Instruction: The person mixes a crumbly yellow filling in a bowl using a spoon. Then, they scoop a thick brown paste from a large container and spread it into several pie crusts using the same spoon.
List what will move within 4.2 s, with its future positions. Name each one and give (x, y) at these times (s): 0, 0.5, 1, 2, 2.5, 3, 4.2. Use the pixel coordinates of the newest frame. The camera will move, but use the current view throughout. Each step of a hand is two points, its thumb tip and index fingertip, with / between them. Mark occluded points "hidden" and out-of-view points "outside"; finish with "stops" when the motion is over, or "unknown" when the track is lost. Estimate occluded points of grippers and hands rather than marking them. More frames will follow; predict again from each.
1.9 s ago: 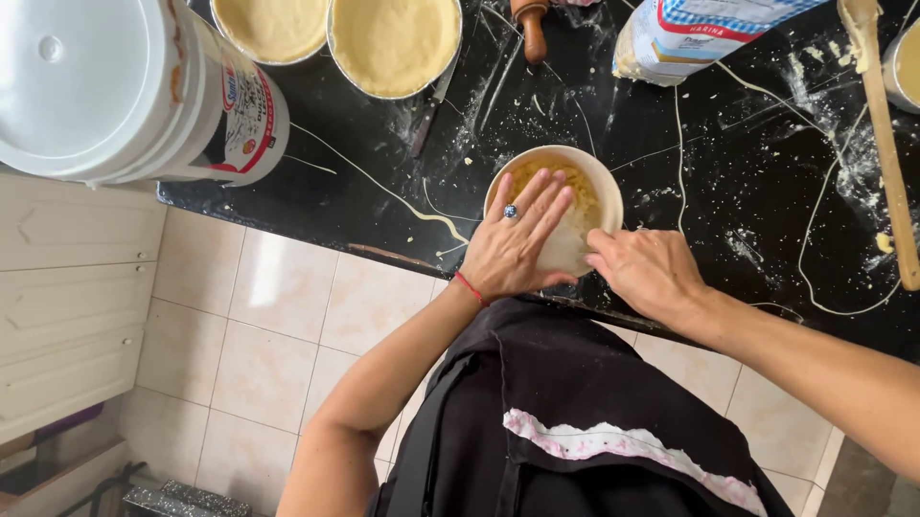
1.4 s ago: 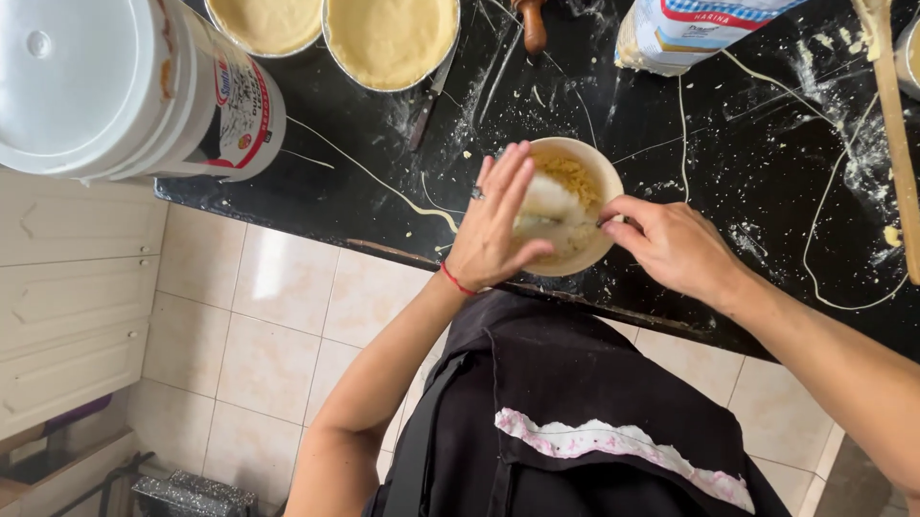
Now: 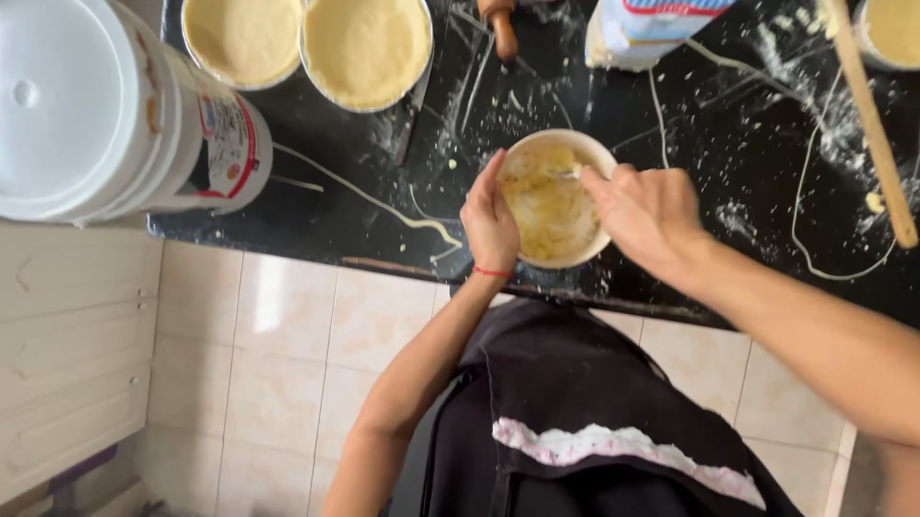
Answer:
white bowl of yellow filling: (556, 198) (556, 199) (575, 212) (574, 197) stops
metal spoon: (566, 174) (586, 185) (590, 247) (580, 170) (555, 204) (604, 224) (569, 222)
left hand: (491, 186)/(501, 152) (495, 179)/(503, 147) (551, 208)/(551, 168) (506, 185)/(516, 146) (503, 179)/(508, 141) (511, 164)/(515, 144) (513, 166)/(518, 145)
right hand: (621, 194)/(590, 175) (612, 183)/(609, 182) (602, 250)/(590, 242) (607, 188)/(600, 186) (588, 231)/(572, 226) (620, 235)/(625, 243) (590, 234)/(583, 235)

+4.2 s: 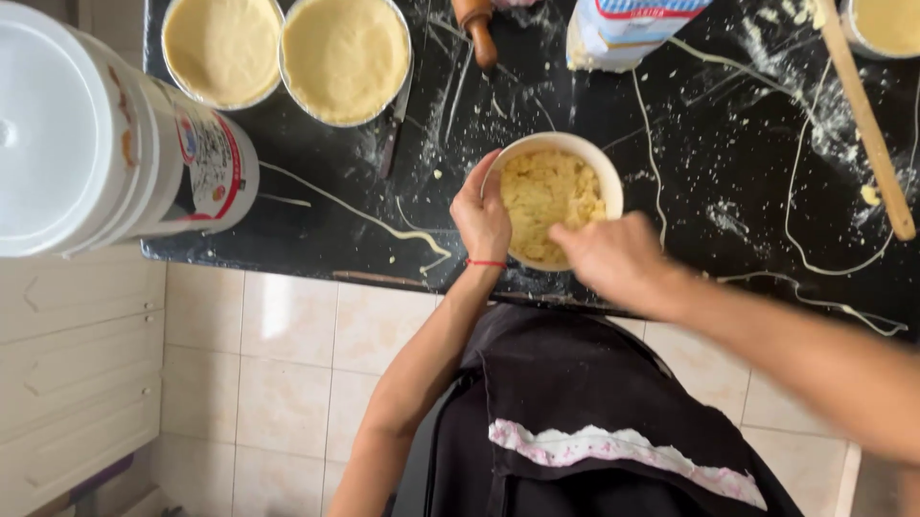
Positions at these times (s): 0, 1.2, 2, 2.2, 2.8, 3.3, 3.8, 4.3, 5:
white bowl of yellow filling: (552, 201) (557, 196) (562, 189) (560, 190) (567, 196) (569, 191) (568, 184) (572, 176) (572, 184)
metal spoon: (551, 230) (536, 190) (550, 188) (574, 188) (601, 201) (578, 223) (545, 208) (567, 212) (552, 211)
left hand: (493, 175)/(497, 154) (499, 167)/(503, 147) (499, 163)/(505, 146) (500, 167)/(505, 148) (507, 164)/(511, 146) (498, 170)/(503, 148) (507, 156)/(512, 136) (507, 161)/(515, 137) (519, 152)/(521, 131)
right hand: (572, 242)/(566, 242) (556, 213)/(548, 204) (577, 205)/(558, 195) (604, 201)/(596, 205) (626, 218)/(631, 227) (593, 220)/(579, 220) (569, 225)/(549, 214) (591, 211)/(582, 214) (577, 228)/(561, 224)

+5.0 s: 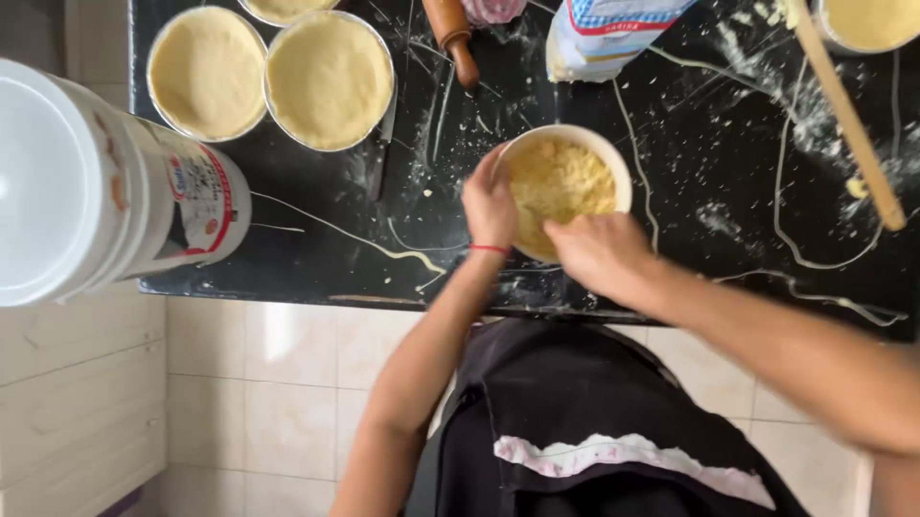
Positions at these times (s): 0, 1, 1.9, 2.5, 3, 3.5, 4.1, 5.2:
white bowl of yellow filling: (562, 194) (562, 188) (568, 187) (576, 190) (573, 186) (568, 183) (569, 187) (578, 185)
metal spoon: (543, 223) (609, 193) (553, 192) (557, 218) (571, 208) (583, 160) (605, 163) (579, 189)
left hand: (507, 166)/(508, 145) (599, 255)/(557, 172) (515, 154)/(523, 124) (516, 156)/(530, 137) (521, 203)/(506, 167) (509, 168)/(512, 141) (614, 260)/(581, 171) (529, 148)/(534, 119)
right hand: (569, 238)/(553, 235) (634, 204)/(625, 204) (586, 212)/(574, 202) (593, 238)/(584, 239) (624, 203)/(601, 202) (619, 188)/(606, 185) (628, 175)/(662, 176) (619, 201)/(598, 191)

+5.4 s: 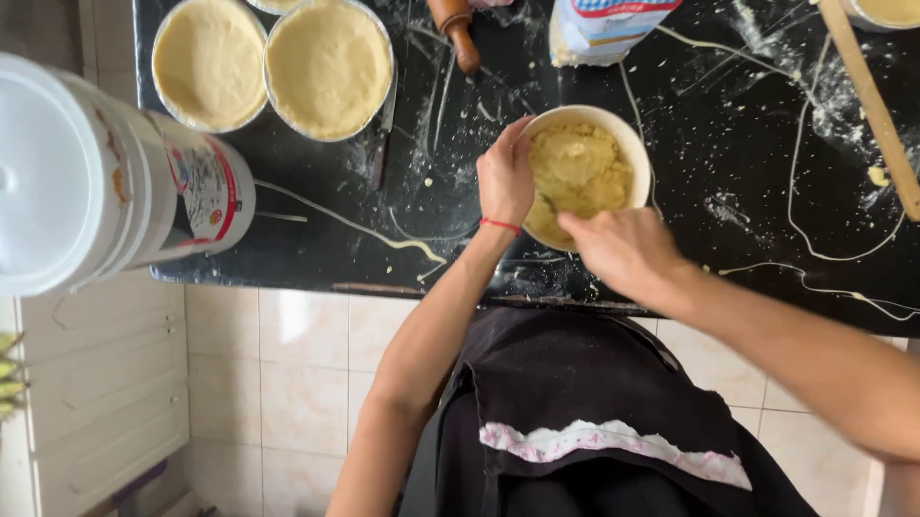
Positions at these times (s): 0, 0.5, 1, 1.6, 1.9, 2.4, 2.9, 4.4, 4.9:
metal spoon: (553, 208) (573, 204) (600, 171) (611, 153) (602, 221) (593, 182) (597, 179) (609, 208) (602, 178)
left hand: (525, 137)/(533, 114) (524, 136)/(536, 120) (519, 155)/(529, 128) (601, 253)/(581, 157) (610, 248)/(584, 149) (546, 152)/(529, 99) (525, 139)/(532, 123) (619, 245)/(588, 142) (560, 141)/(562, 104)
right hand: (582, 222)/(567, 215) (608, 221)/(587, 211) (633, 198)/(619, 195) (638, 177)/(666, 190) (610, 223)/(608, 225) (642, 195)/(616, 187) (640, 211)/(610, 195) (616, 215)/(605, 210) (649, 195)/(628, 186)

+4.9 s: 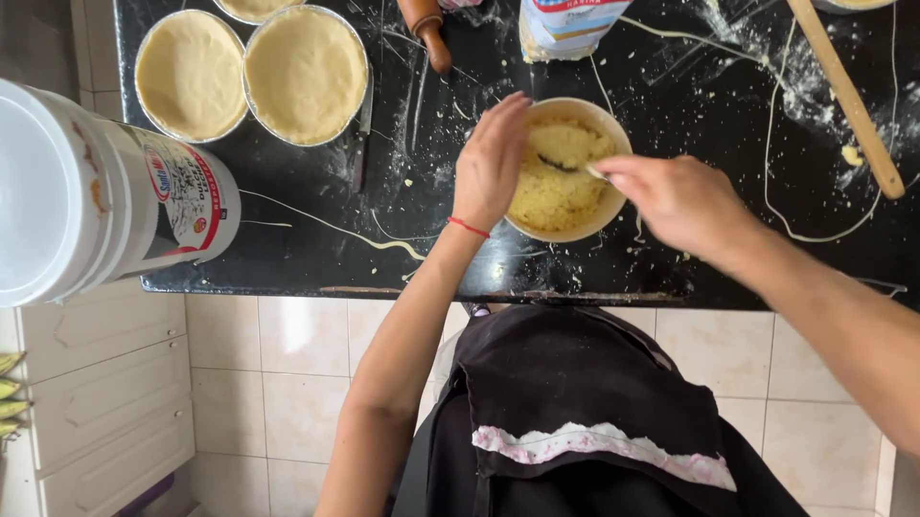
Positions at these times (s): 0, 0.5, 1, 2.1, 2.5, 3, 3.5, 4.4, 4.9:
metal spoon: (572, 168) (558, 158) (571, 156) (589, 202) (588, 190) (548, 198) (544, 204) (553, 190) (559, 175)
left hand: (528, 133)/(529, 97) (504, 139)/(517, 111) (506, 144)/(520, 115) (597, 225)/(560, 135) (580, 157)/(574, 124) (504, 134)/(515, 111) (504, 150)/(514, 117) (501, 155)/(500, 127) (493, 162)/(496, 135)
right hand: (619, 182)/(599, 175) (599, 186)/(579, 183) (606, 187)/(595, 183) (596, 203)/(589, 210) (624, 191)/(600, 195) (581, 218)/(559, 201) (583, 221)/(565, 218) (578, 201)/(559, 197) (586, 202)/(579, 199)

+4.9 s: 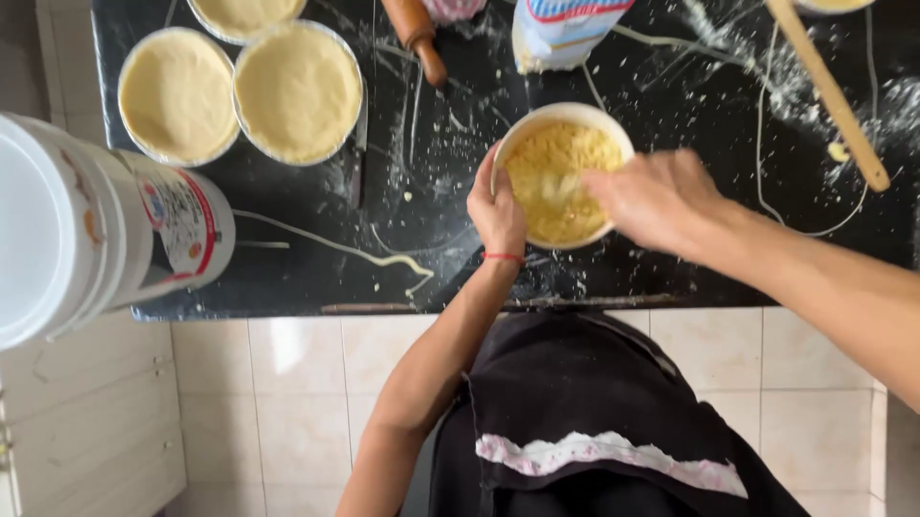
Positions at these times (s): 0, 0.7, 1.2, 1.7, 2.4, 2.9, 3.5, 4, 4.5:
white bowl of yellow filling: (563, 175) (571, 174) (573, 182) (578, 169) (581, 165) (578, 173) (580, 166) (582, 160) (585, 155)
metal spoon: (569, 182) (591, 145) (613, 219) (599, 215) (587, 175) (585, 150) (583, 180) (619, 186) (606, 191)
left hand: (502, 172)/(504, 144) (525, 129)/(535, 123) (542, 173)/(544, 130) (617, 242)/(587, 141) (520, 138)/(533, 114) (514, 160)/(520, 130) (526, 165)/(517, 134) (627, 225)/(568, 145) (601, 190)/(551, 110)
right hand: (598, 209)/(589, 206) (626, 148)/(658, 165) (624, 206)/(616, 211) (610, 205)/(602, 214) (608, 179)/(603, 179) (617, 173)/(615, 175) (618, 185)/(604, 182) (630, 199)/(638, 192) (630, 182)/(624, 193)

